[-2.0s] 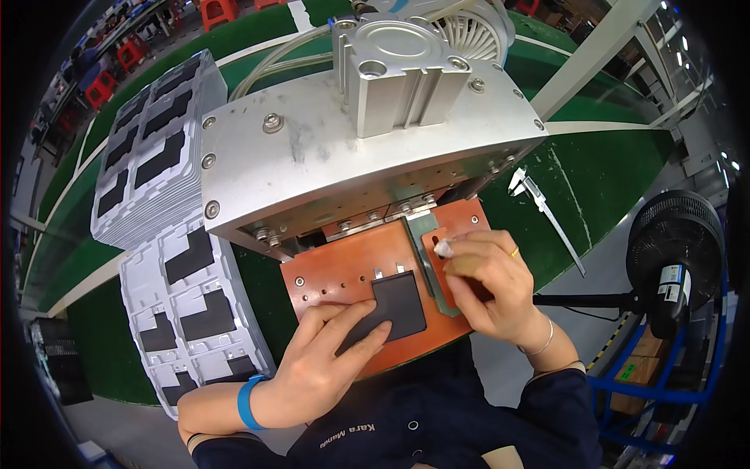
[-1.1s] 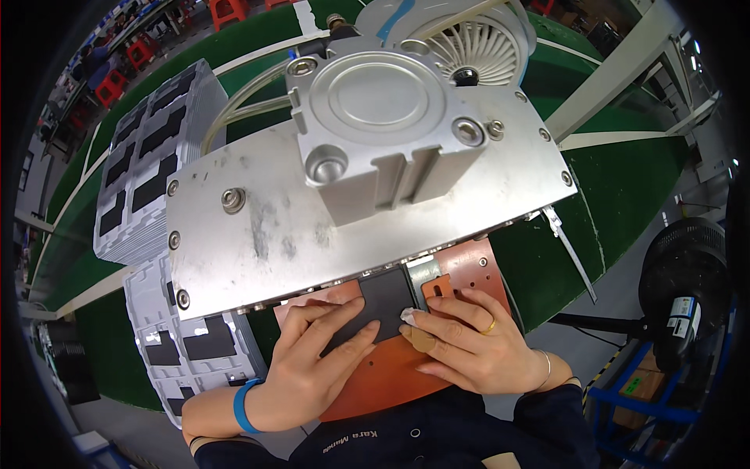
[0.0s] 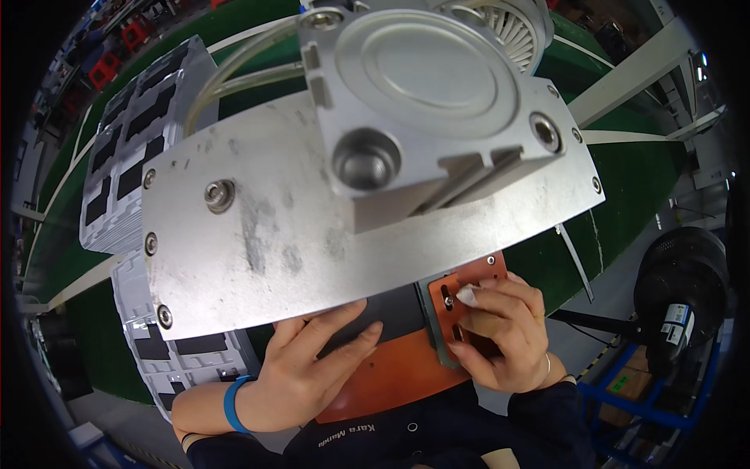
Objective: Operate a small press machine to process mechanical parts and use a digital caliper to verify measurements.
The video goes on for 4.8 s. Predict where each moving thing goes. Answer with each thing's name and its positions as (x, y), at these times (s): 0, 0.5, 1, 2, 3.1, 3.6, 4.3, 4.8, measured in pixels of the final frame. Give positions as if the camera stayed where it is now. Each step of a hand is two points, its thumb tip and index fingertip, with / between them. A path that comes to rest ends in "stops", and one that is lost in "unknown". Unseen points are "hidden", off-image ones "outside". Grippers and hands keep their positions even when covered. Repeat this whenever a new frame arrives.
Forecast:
digital caliper: (564, 237) (564, 237) (564, 237) (564, 237) (552, 217) (532, 278) (484, 301) (479, 309)
black L-shaped battery cell: (387, 315) (385, 314) (384, 315) (386, 325) outside outside stops
left hand: (363, 353)/(378, 327) (365, 352)/(379, 329) (365, 351)/(380, 330) (357, 349)/(357, 341) (353, 354)/(352, 315) (350, 360)/(354, 331) stops
right hand: (447, 347)/(452, 323) (423, 361)/(414, 334) (422, 361)/(417, 338) (430, 355)/(422, 324) (557, 235)/(565, 220) (530, 309)/(559, 272) (476, 336)/(507, 302) (472, 340)/(505, 308)

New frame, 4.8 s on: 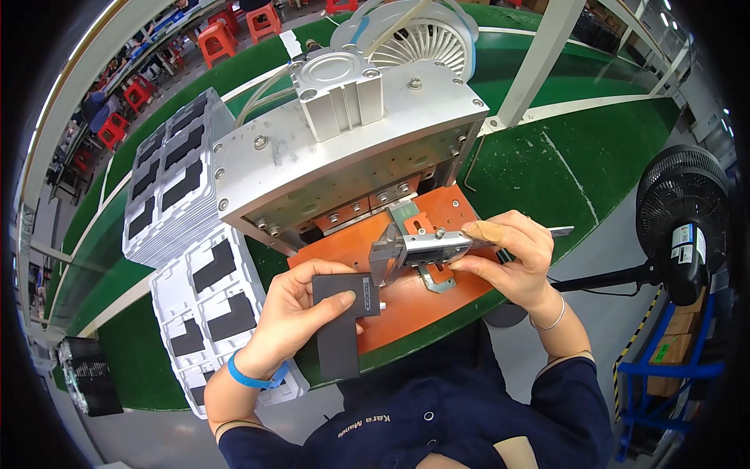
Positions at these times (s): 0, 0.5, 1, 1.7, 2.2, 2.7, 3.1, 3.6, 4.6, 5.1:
digital caliper: (455, 244) (451, 258) (450, 259) (447, 260) (555, 185) (534, 182) (530, 185) (528, 188) (504, 174) (504, 174)
black L-shaped battery cell: (341, 313) (340, 313) (340, 313) (335, 313) (145, 279) (178, 291) stops
black L-shaped battery cell: (217, 266) (217, 266) (217, 266) (217, 266) (217, 266) (217, 266) (217, 266) (201, 265) (389, 299) (386, 295)
left hand: (350, 294)/(354, 274) (347, 292)/(352, 272) (348, 292)/(352, 272) (349, 292)/(352, 272) (150, 297)/(144, 280) (178, 297)/(162, 285) (196, 278)/(178, 266) (210, 265)/(196, 278) (367, 338)/(378, 309) (358, 345)/(378, 311)
right hand: (451, 267)/(464, 225) (452, 280)/(463, 238) (450, 281)/(462, 240) (451, 279)/(462, 240) (552, 194)/(557, 175) (530, 186)/(536, 172) (529, 187)/(535, 170) (535, 193)/(538, 179) (404, 270)/(388, 260) (415, 272)/(399, 263)

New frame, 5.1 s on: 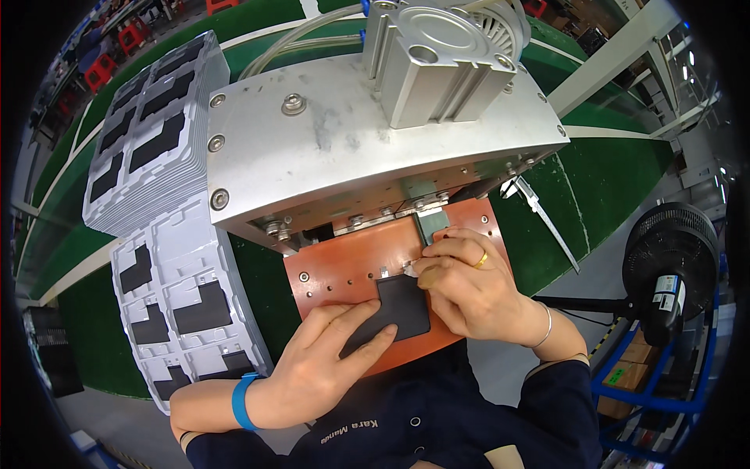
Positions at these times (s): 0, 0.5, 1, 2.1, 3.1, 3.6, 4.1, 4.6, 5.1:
black L-shaped battery cell: (396, 311) (396, 296) (389, 261) (398, 288) (395, 286) (391, 268) (391, 280) (390, 376) (348, 311)
left hand: (358, 362)/(387, 328) (354, 345)/(387, 314) (357, 314)/(385, 279) (364, 318)/(385, 291) (370, 323)/(385, 291) (372, 315)/(387, 286) (365, 312)/(367, 308) (371, 390)/(388, 314) (365, 297)/(359, 265)
right hand: (429, 288)/(418, 279) (442, 305)/(444, 274) (436, 331)/(427, 292) (435, 346)/(422, 298) (432, 341)/(421, 302) (430, 336)/(419, 293) (452, 301)/(465, 229) (418, 384)/(413, 379) (535, 222)/(539, 208)

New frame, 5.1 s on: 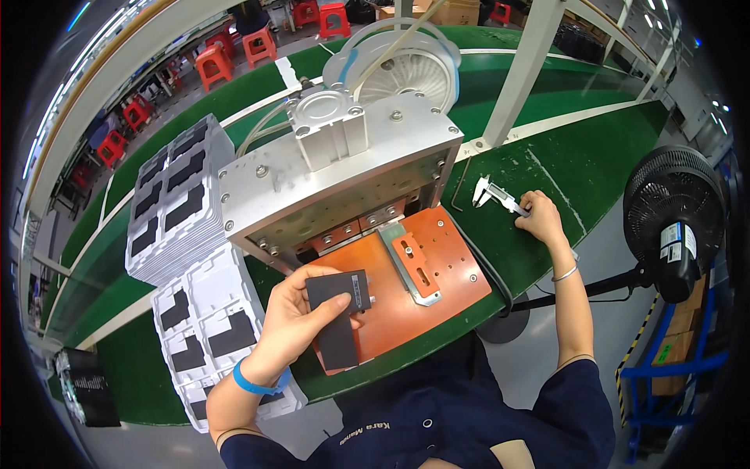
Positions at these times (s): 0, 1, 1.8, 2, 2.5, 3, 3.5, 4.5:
digital caliper: (514, 208) (444, 249) (438, 269) (436, 266) (443, 261) (537, 194) (529, 198) (521, 203)
black L-shaped battery cell: (335, 310) (331, 317) (329, 314) (328, 313) (324, 317) (206, 275) (218, 284) (218, 287)
black L-shaped battery cell: (234, 335) (234, 335) (234, 335) (234, 335) (234, 335) (234, 335) (234, 335) (209, 328)
left hand: (347, 298)/(342, 276) (345, 298)/(349, 287) (342, 298)/(346, 285) (342, 296)/(346, 284) (339, 301)/(344, 288) (211, 289)/(200, 265) (223, 299)/(211, 281) (215, 343)/(208, 338)
right hand: (523, 221)/(524, 207) (439, 270)/(446, 227) (437, 287)/(444, 246) (434, 287)/(441, 246) (446, 280)/(456, 237) (530, 202)/(539, 185) (527, 202)/(534, 191) outside

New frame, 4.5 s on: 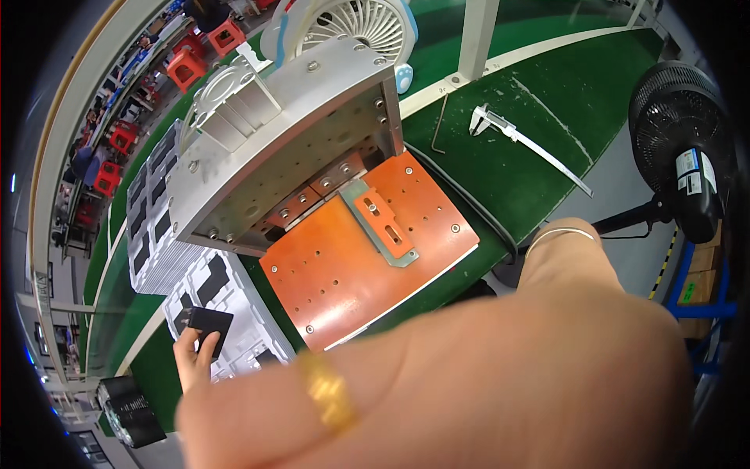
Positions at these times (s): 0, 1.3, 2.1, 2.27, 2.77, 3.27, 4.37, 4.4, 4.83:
black L-shaped battery cell: (210, 325) (349, 265) (347, 255) (343, 241) (342, 241) (356, 259) (243, 313) (231, 320) (242, 323)
left hand: (220, 338)/(212, 334) (337, 316)/(343, 282) (340, 301)/(340, 273) (339, 286)/(336, 257) (336, 285)/(336, 258) (345, 296)/(343, 264) (247, 331)/(237, 323) (238, 334)/(231, 326) (236, 326)/(232, 317)
right hand: outside (357, 239)/(341, 225) (401, 266)/(384, 230) (404, 281)/(380, 241) (405, 285)/(375, 251) (397, 291)/(379, 252) (439, 232)/(434, 212) (438, 231)/(431, 212) (435, 217)/(426, 207)

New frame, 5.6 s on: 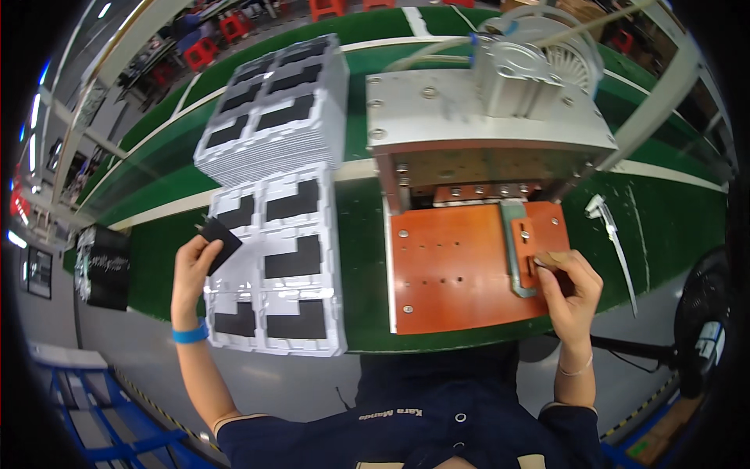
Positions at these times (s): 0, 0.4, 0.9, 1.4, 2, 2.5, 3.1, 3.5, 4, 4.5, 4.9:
black L-shaped battery cell: (220, 243) (470, 276) (466, 284) (466, 280) (466, 282) (478, 241) (476, 245) (475, 248) (475, 249) (479, 237) (472, 239)
left hand: (224, 244)/(217, 256) (454, 285)/(437, 269) (434, 320)/(450, 292) (422, 325)/(454, 299) (421, 321)/(456, 297) (447, 281)/(469, 250) (448, 280)/(464, 255) (446, 287)/(467, 257) (447, 282)/(465, 257) (450, 275)/(464, 254) (445, 272)/(446, 244)
right hand: (542, 269)/(544, 259) (535, 273)/(537, 255) (481, 275)/(473, 257) (486, 265)/(483, 244) (503, 259)/(499, 241) (507, 302)/(508, 266) (495, 317)/(492, 269) (495, 317)/(490, 271) (494, 317)/(490, 273) (556, 268)/(561, 250) (543, 260)/(554, 237)

